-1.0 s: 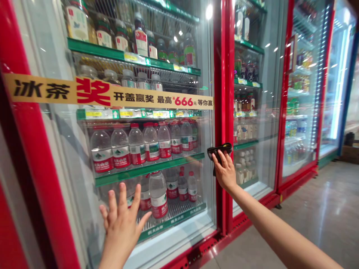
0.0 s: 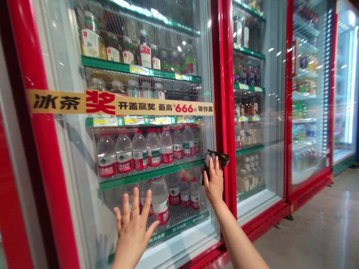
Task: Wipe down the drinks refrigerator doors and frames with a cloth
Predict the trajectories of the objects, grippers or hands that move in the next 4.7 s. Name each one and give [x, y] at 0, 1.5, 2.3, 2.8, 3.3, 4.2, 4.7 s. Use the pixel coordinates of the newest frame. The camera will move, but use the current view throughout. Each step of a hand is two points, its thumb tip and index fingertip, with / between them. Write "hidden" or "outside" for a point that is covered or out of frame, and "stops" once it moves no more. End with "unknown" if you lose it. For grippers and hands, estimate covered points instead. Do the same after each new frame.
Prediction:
dark gray cleaning cloth: [216, 161] [182, 174] [176, 184] [150, 189] [124, 183] [65, 183] [79, 192]
left hand: [154, 217]/[150, 196] [140, 235]/[142, 202] [101, 244]/[93, 211] [94, 250]/[83, 216] [78, 259]/[62, 226] [66, 266]/[22, 246] [67, 268]/[12, 252]
right hand: [208, 173]/[211, 159] [175, 194]/[172, 179] [170, 203]/[160, 195] [147, 210]/[132, 204] [120, 212]/[103, 206] [61, 214]/[17, 216] [76, 230]/[42, 231]

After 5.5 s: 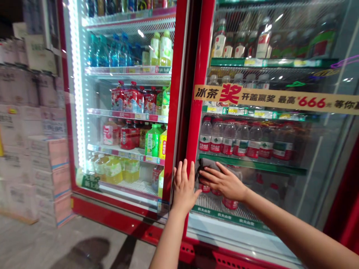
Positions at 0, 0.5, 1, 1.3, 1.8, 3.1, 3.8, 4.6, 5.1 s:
dark gray cleaning cloth: [209, 167] [235, 152] [249, 145] [242, 159] [272, 153] [301, 176] [321, 198] [297, 175] [280, 178]
left hand: [199, 188]/[193, 161] [208, 187]/[203, 161] [219, 190]/[213, 163] [219, 189]/[215, 163] [227, 189]/[228, 164] [251, 193]/[265, 175] [249, 195]/[264, 178] [235, 193]/[243, 174] [212, 187]/[216, 167]
right hand: [212, 183]/[201, 177] [231, 175]/[220, 166] [240, 168]/[231, 156] [242, 179]/[230, 169] [265, 173]/[260, 160] [295, 194]/[291, 177] [302, 206]/[315, 192] [278, 192]/[276, 177] [265, 194]/[261, 181]

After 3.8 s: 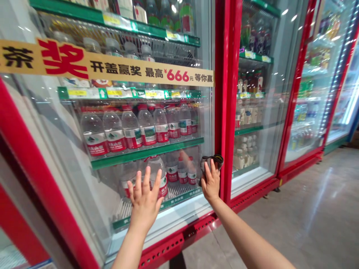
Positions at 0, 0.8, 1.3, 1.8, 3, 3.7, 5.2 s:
dark gray cleaning cloth: [211, 164] [194, 154] [182, 163] [167, 168] [86, 203] [84, 240] [108, 228]
left hand: [161, 193]/[161, 173] [144, 201]/[143, 178] [111, 212]/[101, 187] [97, 225]/[84, 197] [66, 253]/[52, 231] outside/[38, 247] [73, 267]/[77, 241]
right hand: [204, 176]/[206, 162] [185, 175]/[180, 163] [174, 183]/[167, 174] [162, 191]/[152, 182] [91, 229]/[56, 231] [83, 264]/outside [110, 253]/[92, 258]

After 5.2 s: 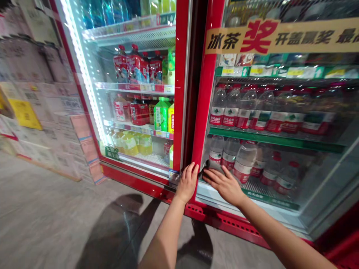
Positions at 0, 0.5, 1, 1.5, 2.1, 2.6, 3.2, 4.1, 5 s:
dark gray cleaning cloth: [213, 169] [230, 171] [233, 173] [258, 181] [276, 176] [289, 183] [340, 176] outside outside
left hand: [193, 176]/[198, 165] [204, 174]/[209, 163] [218, 173]/[226, 162] [230, 173]/[240, 162] [244, 176]/[257, 165] [255, 181]/[272, 172] [264, 186]/[285, 179] [264, 189]/[282, 178] [260, 189]/[278, 179]
right hand: [213, 185]/[204, 179] [230, 185]/[219, 177] [235, 188]/[225, 180] [260, 194]/[247, 186] [275, 191]/[264, 181] [287, 198]/[277, 186] [313, 187]/[319, 170] [347, 211]/[344, 194] outside

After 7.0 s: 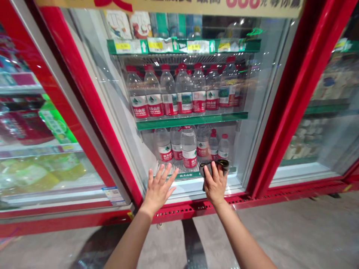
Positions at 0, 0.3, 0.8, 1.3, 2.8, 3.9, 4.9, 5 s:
dark gray cleaning cloth: [214, 168] [194, 178] [194, 166] [198, 182] [177, 189] [120, 146] [147, 190] [150, 195]
left hand: [176, 186]/[178, 171] [172, 187]/[172, 171] [160, 190]/[159, 173] [155, 191]/[155, 174] [134, 194]/[126, 174] [128, 192]/[115, 172] [134, 209]/[123, 189] [135, 215]/[128, 193]
right hand: [206, 179]/[202, 168] [188, 188]/[181, 179] [186, 177]/[181, 166] [193, 191]/[186, 183] [175, 199]/[159, 193] [123, 165]/[103, 162] [143, 208]/[126, 206] [145, 214]/[131, 212]

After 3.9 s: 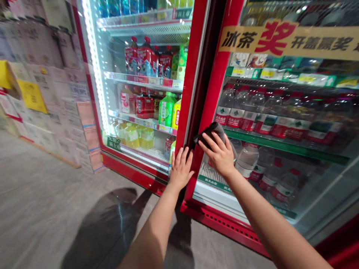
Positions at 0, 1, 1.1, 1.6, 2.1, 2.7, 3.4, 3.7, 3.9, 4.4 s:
dark gray cleaning cloth: [213, 136] [205, 178] [204, 184] [201, 196] [224, 208] [286, 234] [245, 216] [219, 204] [209, 200] [203, 183]
left hand: [193, 172]/[193, 153] [188, 187]/[187, 168] [187, 192]/[188, 173] [181, 197]/[188, 188] [188, 205]/[200, 198] [220, 212]/[232, 210] [198, 203]/[210, 198] [186, 199]/[198, 190] [183, 199]/[194, 189] [182, 188]/[190, 174]
right hand: [207, 151]/[198, 143] [198, 190]/[189, 182] [197, 196]/[188, 188] [193, 207]/[186, 200] [218, 220]/[209, 213] [288, 245]/[268, 237] [241, 228]/[230, 219] [213, 215]/[204, 207] [202, 211]/[194, 203] [195, 195]/[187, 187]

